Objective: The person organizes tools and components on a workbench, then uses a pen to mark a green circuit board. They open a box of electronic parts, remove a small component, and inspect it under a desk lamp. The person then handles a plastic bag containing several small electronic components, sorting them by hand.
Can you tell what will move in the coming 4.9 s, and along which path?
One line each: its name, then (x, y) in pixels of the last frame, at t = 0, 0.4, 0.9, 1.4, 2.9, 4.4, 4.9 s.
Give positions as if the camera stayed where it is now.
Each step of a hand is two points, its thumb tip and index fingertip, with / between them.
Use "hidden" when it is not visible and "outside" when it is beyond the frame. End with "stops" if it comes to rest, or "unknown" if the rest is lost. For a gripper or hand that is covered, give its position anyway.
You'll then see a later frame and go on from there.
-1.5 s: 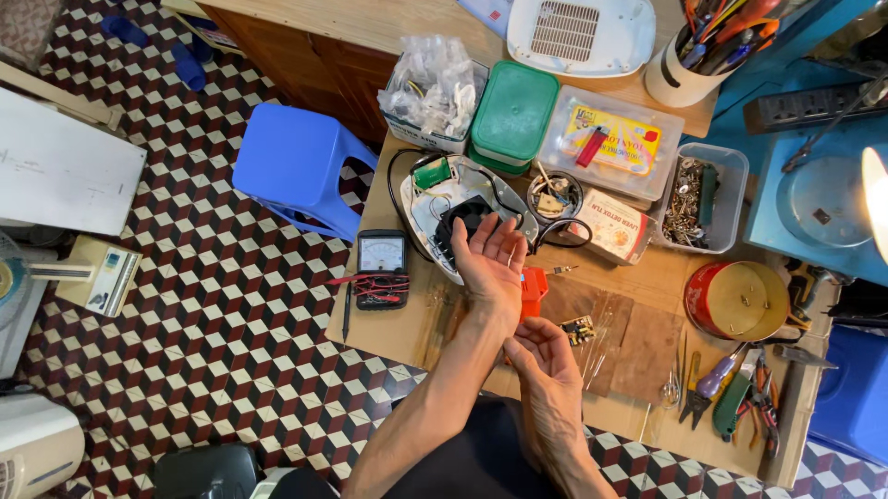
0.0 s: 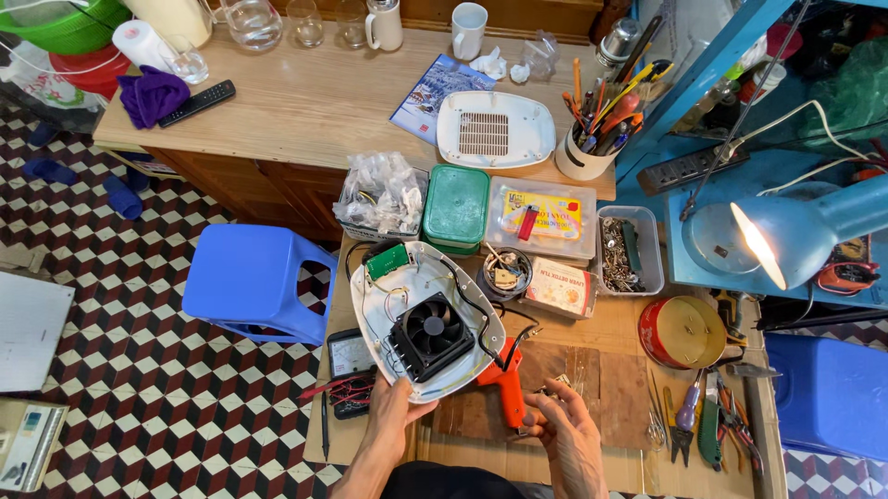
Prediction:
white appliance housing with black fan: (425, 322) (424, 195) (439, 178) (385, 146) stops
left hand: (407, 378)/(408, 359) (397, 252)/(402, 242) (400, 208)/(405, 202) (439, 306)/(459, 304) outside outside (726, 462)/(720, 485)
right hand: (546, 398)/(548, 383) (545, 400)/(543, 390) (559, 396)/(551, 391) (509, 394)/(509, 377) (571, 434)/(562, 455) (684, 441)/(659, 450) (676, 451)/(654, 446)

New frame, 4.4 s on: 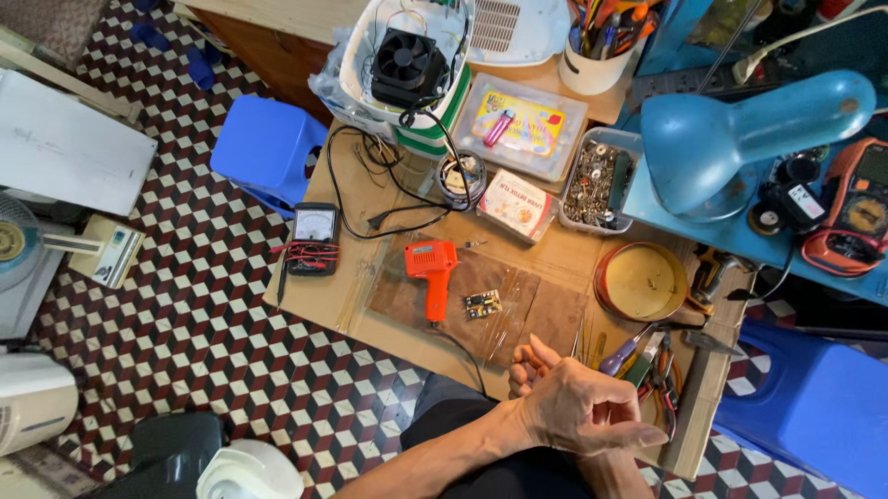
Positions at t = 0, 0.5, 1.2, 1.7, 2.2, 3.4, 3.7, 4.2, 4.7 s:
green and white box lid: hidden outside outside outside outside outside outside outside (848, 254)
left hand: (642, 441)/(609, 432) (578, 380)/(570, 402) (730, 458)/(757, 446) (647, 324)/(679, 312) (658, 257)/(679, 252) (590, 262)/(617, 253) (593, 265)/(614, 257) (594, 273)/(603, 273) (722, 281)/(696, 274)
right hand: (532, 353)/(507, 358) (553, 372)/(537, 365) (707, 447)/(675, 419) (697, 449)/(685, 430) outside/(883, 273) outside outside outside outside

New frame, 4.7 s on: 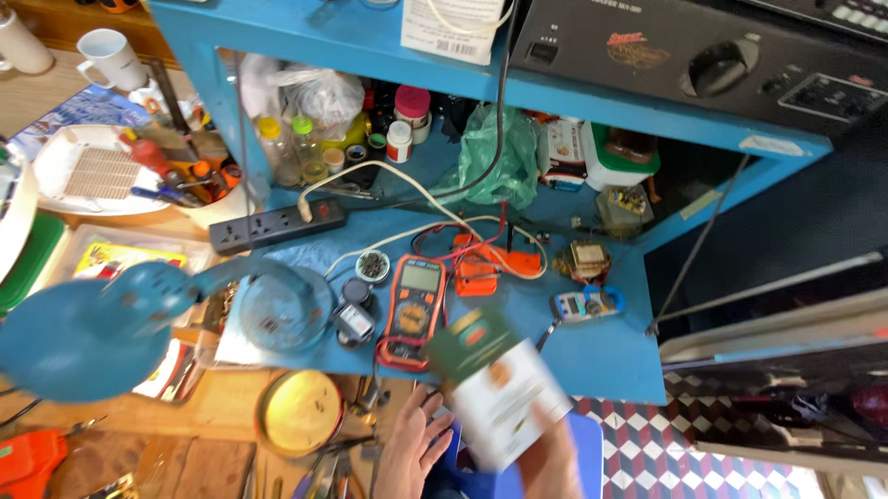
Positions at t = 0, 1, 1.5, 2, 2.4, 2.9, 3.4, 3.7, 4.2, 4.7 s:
green and white box lid: (497, 388) outside outside outside outside outside outside stops
left hand: (412, 424)/(410, 410) outside outside outside outside outside outside/(174, 481) outside/(169, 484) outside outside
right hand: (542, 405)/(529, 375) outside outside/(219, 480) outside/(213, 474) outside/(201, 480) outside outside outside outside outside

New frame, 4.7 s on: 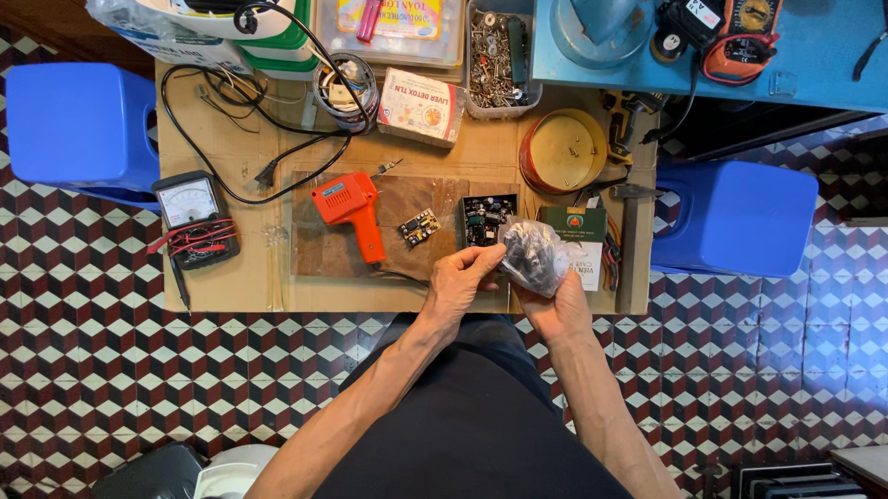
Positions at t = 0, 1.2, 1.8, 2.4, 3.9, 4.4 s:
small clear plastic bag of components: (534, 256) (463, 261) (409, 219) (495, 140) (491, 148) (491, 148)
left hand: (496, 249)/(506, 256) (460, 284)/(443, 261) (410, 204)/(396, 199) (483, 161)/(471, 139) (428, 283)/(424, 254) (425, 281)/(419, 257)
right hand: (547, 249)/(538, 238) (478, 245)/(468, 267) (544, 277)/(534, 270) (524, 258)/(530, 248) (491, 248)/(487, 236) (485, 250)/(487, 245)

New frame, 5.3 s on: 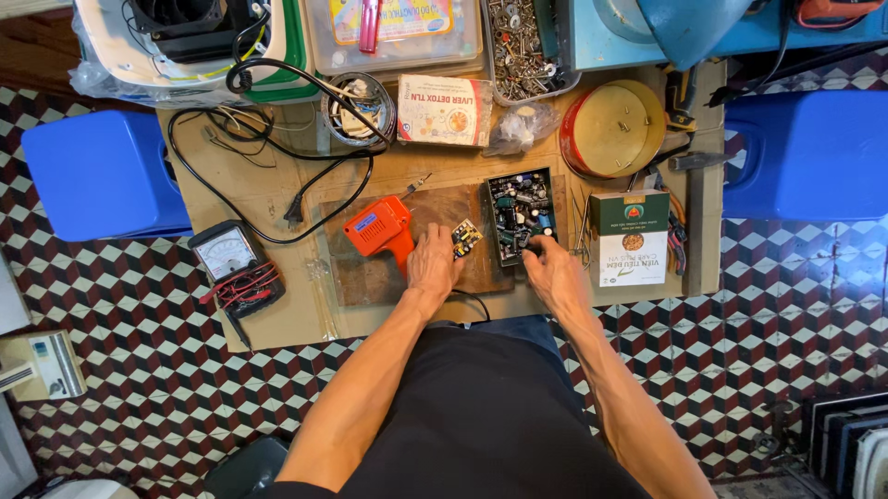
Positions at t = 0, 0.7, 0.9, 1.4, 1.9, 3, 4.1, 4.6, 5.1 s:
small circuit board with yellow parts: (463, 238) (509, 133) (530, 79) (546, 36) (548, 37) (546, 45) (549, 54) stops
left hand: (460, 261)/(448, 237) (505, 162)/(494, 108) (524, 124)/(516, 55) (531, 68)/(525, 37) (526, 70)/(525, 46) (523, 81)/(522, 59) (523, 63)/(530, 64) stops
right hand: (528, 254)/(532, 244) (544, 145)/(535, 128) (559, 102)/(555, 87) (586, 55)/(579, 44) (582, 53)/(575, 41) (580, 55)/(574, 46) (583, 70)/(572, 62) stops

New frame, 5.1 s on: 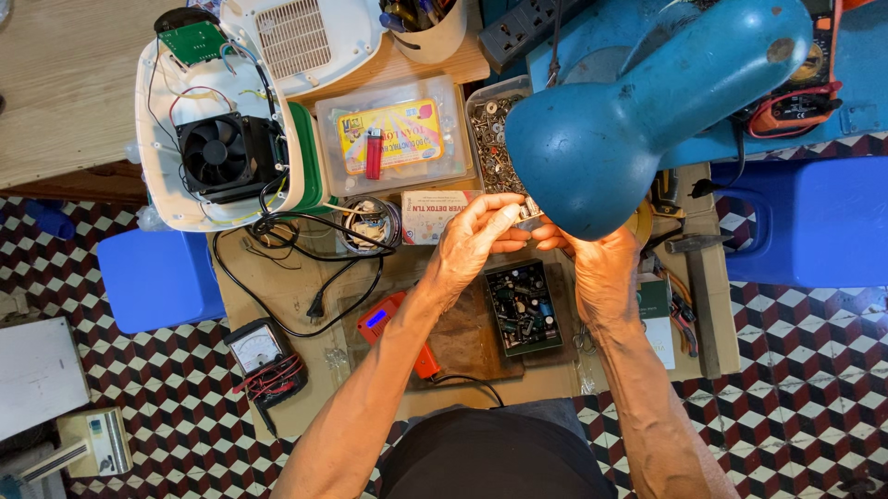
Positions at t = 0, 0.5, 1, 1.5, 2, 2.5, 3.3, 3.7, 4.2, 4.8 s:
small circuit board with yellow parts: (529, 212) (528, 214) (526, 216) (520, 220) (519, 223) (520, 228) (515, 219) (523, 232) stops
left hand: (510, 210)/(519, 201) (510, 210)/(520, 203) (510, 209)/(520, 207) (510, 208)/(517, 211) (511, 211)/(517, 215) (511, 214)/(517, 218) (526, 243)/(511, 196) (528, 261)/(520, 207) (522, 264)/(516, 213) (516, 261)/(510, 211)

